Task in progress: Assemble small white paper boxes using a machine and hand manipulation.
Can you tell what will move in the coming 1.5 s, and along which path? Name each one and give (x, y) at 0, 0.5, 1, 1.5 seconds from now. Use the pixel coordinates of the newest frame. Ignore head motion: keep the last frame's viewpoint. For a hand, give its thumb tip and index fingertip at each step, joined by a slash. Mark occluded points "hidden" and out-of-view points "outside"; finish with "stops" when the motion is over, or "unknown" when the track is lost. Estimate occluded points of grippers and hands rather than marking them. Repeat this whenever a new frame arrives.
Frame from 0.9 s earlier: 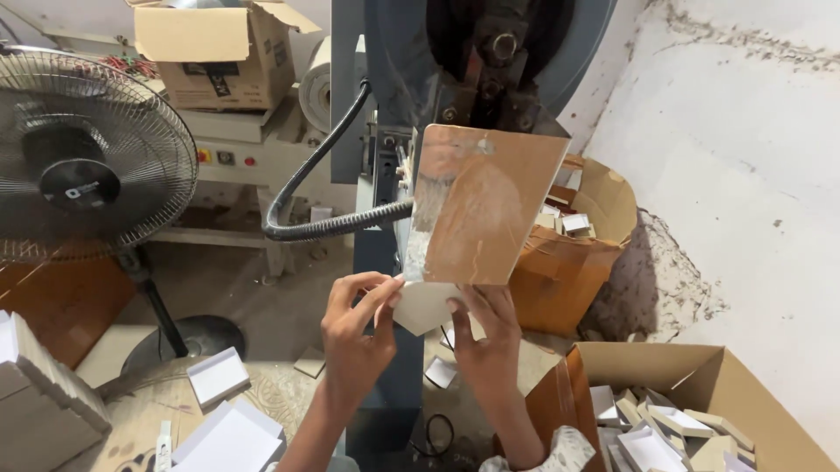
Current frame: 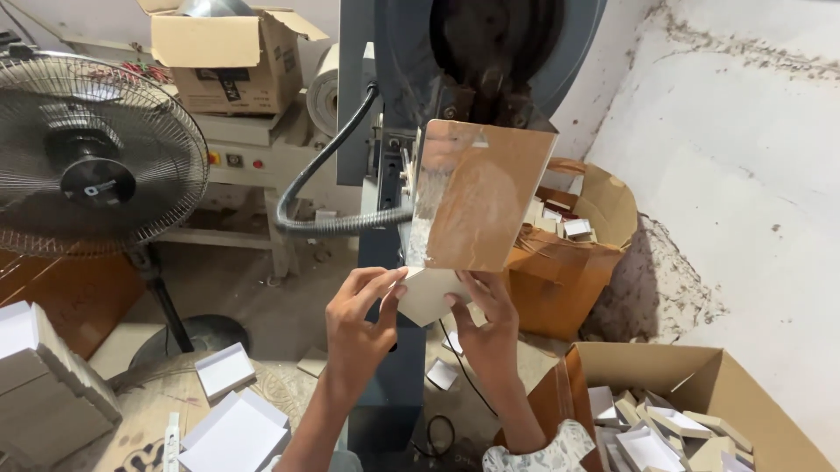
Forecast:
small white paper box: (429, 295) (439, 313) (428, 409) (445, 426)
left hand: (398, 288)/(402, 266) (411, 357)/(376, 267) outside/(373, 337) outside/(381, 345)
right hand: (450, 299)/(457, 271) (463, 342)/(458, 321) outside/(475, 371) outside/(498, 376)

